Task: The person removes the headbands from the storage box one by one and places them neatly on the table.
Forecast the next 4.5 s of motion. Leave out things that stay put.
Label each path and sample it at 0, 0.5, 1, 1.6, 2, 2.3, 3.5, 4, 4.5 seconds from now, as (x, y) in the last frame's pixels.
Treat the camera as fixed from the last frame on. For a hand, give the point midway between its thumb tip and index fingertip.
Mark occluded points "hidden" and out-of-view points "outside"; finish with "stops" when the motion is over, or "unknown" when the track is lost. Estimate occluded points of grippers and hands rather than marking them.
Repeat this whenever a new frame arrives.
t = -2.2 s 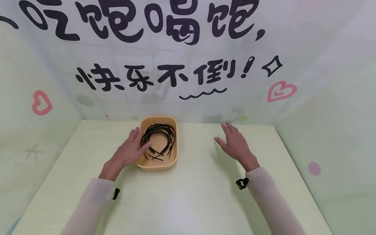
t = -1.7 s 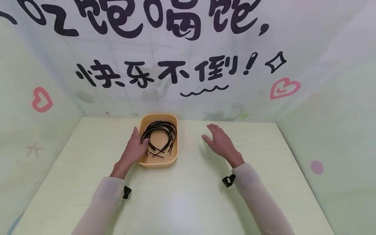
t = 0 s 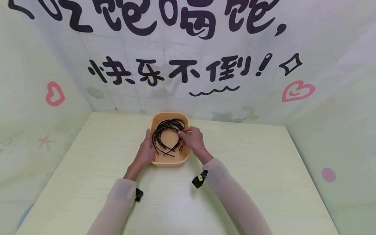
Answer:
black wavy headband: hidden (175, 130) (178, 122) (178, 115) (182, 114) (184, 114) (184, 112) (190, 119) (199, 122)
right hand: (175, 132) (180, 132) (182, 128) (184, 125) (188, 125) (188, 125) (191, 123) (197, 127) (206, 131)

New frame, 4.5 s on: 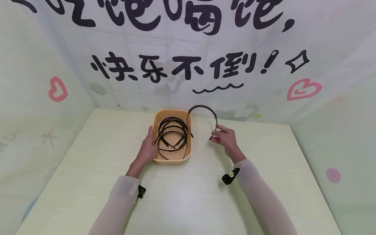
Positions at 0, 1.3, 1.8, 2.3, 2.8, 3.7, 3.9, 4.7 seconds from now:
black wavy headband: (202, 120) (207, 132) stops
thick black headband: hidden hidden hidden hidden (172, 139) (170, 131) (170, 130) (171, 139)
right hand: (209, 129) (214, 138) (214, 139) (203, 134) (177, 139) (176, 132) (177, 131) (173, 136)

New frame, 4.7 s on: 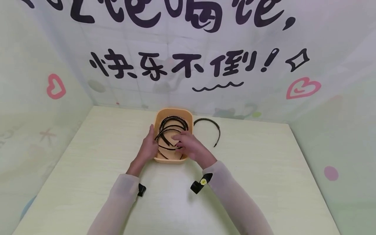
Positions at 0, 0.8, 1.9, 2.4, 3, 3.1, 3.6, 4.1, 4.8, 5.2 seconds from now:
thick black headband: (171, 138) (170, 132) (179, 127) (185, 128) (200, 126) (205, 126) (222, 125) (234, 128) (235, 131) (234, 131)
right hand: (172, 134) (173, 133) (182, 126) (191, 122) (208, 120) (212, 120) (229, 121) (240, 125) stops

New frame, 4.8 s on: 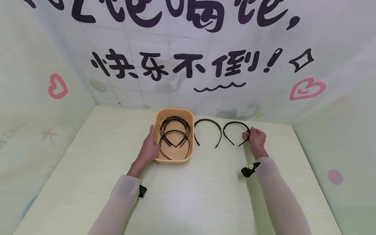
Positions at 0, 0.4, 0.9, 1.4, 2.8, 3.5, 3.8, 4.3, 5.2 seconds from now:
black comb-toothed headband: (175, 144) (175, 144) (175, 144) (175, 144) (175, 144) (169, 143) (168, 142) (170, 139) (187, 140)
right hand: (245, 128) (245, 127) (245, 127) (238, 125) (171, 131) (171, 132) (171, 136) (175, 132) (196, 135)

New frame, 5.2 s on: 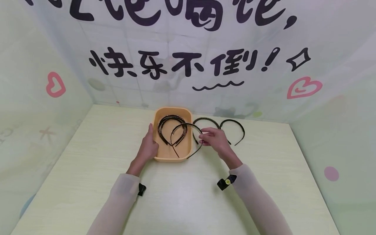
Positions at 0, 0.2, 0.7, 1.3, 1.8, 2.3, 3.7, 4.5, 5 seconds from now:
black comb-toothed headband: (186, 139) (191, 141) (201, 146) (208, 154) (205, 161) stops
right hand: (195, 133) (199, 136) (208, 142) (215, 149) (213, 154) (213, 155) (176, 131) (171, 126) (176, 123)

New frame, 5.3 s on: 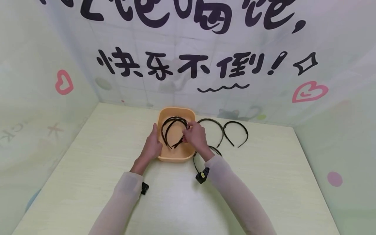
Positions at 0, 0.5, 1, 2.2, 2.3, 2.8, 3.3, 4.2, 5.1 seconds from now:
thin black headband: (177, 133) (182, 129) (197, 126) (229, 131) (232, 131) (243, 132) (252, 133) (262, 135) (261, 135)
right hand: (180, 127) (189, 125) (204, 123) (234, 130) (237, 131) (248, 134) (257, 136) (268, 137) (270, 138)

